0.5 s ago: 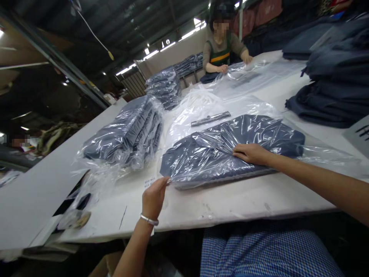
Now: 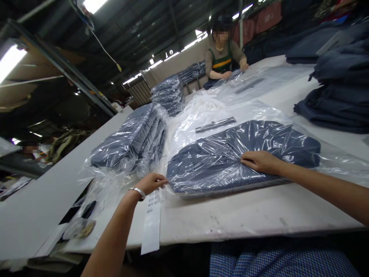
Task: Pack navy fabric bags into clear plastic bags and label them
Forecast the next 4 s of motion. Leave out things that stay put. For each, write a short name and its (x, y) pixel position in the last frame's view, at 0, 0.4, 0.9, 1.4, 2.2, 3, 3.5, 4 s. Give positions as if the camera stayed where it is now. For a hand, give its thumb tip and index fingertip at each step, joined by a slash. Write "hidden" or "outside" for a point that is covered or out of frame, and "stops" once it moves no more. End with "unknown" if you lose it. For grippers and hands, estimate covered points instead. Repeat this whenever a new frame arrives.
navy fabric bag in clear plastic: (239, 158) (241, 158) (240, 158) (224, 162) (225, 165) (219, 167) stops
left hand: (168, 183)/(168, 186) (165, 179)/(166, 177) (183, 180)/(180, 177) (182, 176)/(181, 179) (184, 176)/(181, 178) unknown
right hand: (243, 162)/(244, 164) (243, 162)/(245, 164) (243, 162)/(244, 164) (242, 162)/(244, 162) (349, 174)/(333, 170) (303, 137)/(317, 141) (279, 177)/(269, 158) (288, 146)/(284, 137)

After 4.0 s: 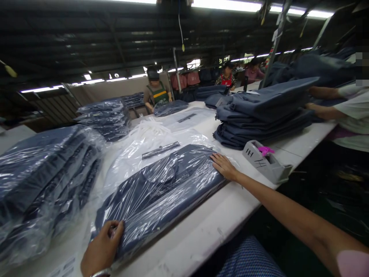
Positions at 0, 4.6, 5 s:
right hand: (214, 164)/(211, 157) (289, 160)/(287, 160) (299, 178)/(294, 178)

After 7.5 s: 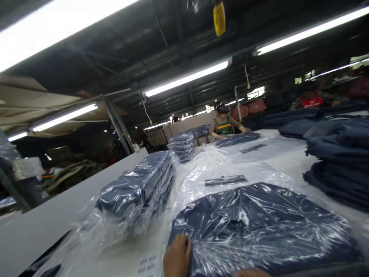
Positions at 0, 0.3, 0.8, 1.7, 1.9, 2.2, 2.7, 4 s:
navy fabric bag in clear plastic: (254, 229) (255, 231) (251, 231) (272, 270) (348, 239) (229, 149) outside (253, 274)
white sheet of barcode labels: (146, 267) (146, 267) (146, 267) (146, 267) (146, 267) (146, 267) (146, 267) outside
left hand: (187, 242)/(189, 245) (185, 237)/(185, 237) (216, 245)/(213, 231) outside/(275, 266) outside/(284, 262) (257, 265)/(233, 235) outside outside

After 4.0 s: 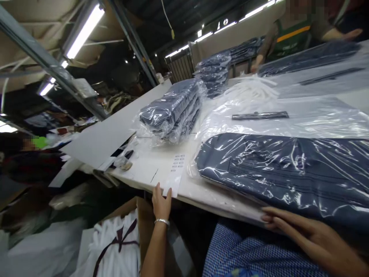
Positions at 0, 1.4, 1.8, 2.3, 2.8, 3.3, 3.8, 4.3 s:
white sheet of barcode labels: (175, 173) (175, 185) (176, 184) (179, 185) (181, 185) (176, 181) (174, 171) (174, 171)
small barcode sticker: hidden (172, 184) (172, 185) (174, 188) (174, 192) (166, 193) (162, 182) (207, 176)
left hand: (171, 189)/(160, 183) (178, 191)/(164, 183) (176, 191)/(161, 184) (177, 192)/(162, 184) (175, 192)/(163, 184) (162, 188)/(151, 186) (157, 186)/(147, 182) (208, 187)/(202, 173)
right hand: (277, 224)/(265, 211) (179, 195)/(178, 187) (179, 194)/(178, 187) (179, 196)/(178, 190) (179, 193)/(177, 191) (174, 181)/(174, 182) (176, 179)/(177, 167) (215, 193)/(214, 176)

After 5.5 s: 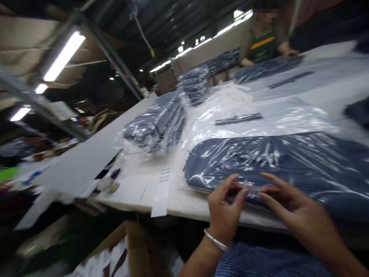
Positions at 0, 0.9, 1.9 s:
small barcode sticker: (251, 189) (271, 147) (258, 158)
left hand: (250, 192)/(241, 176) (236, 152)/(239, 146) (244, 158)/(257, 158)
right hand: (267, 197)/(267, 175) (279, 145)/(275, 131) (263, 158)/(257, 146)

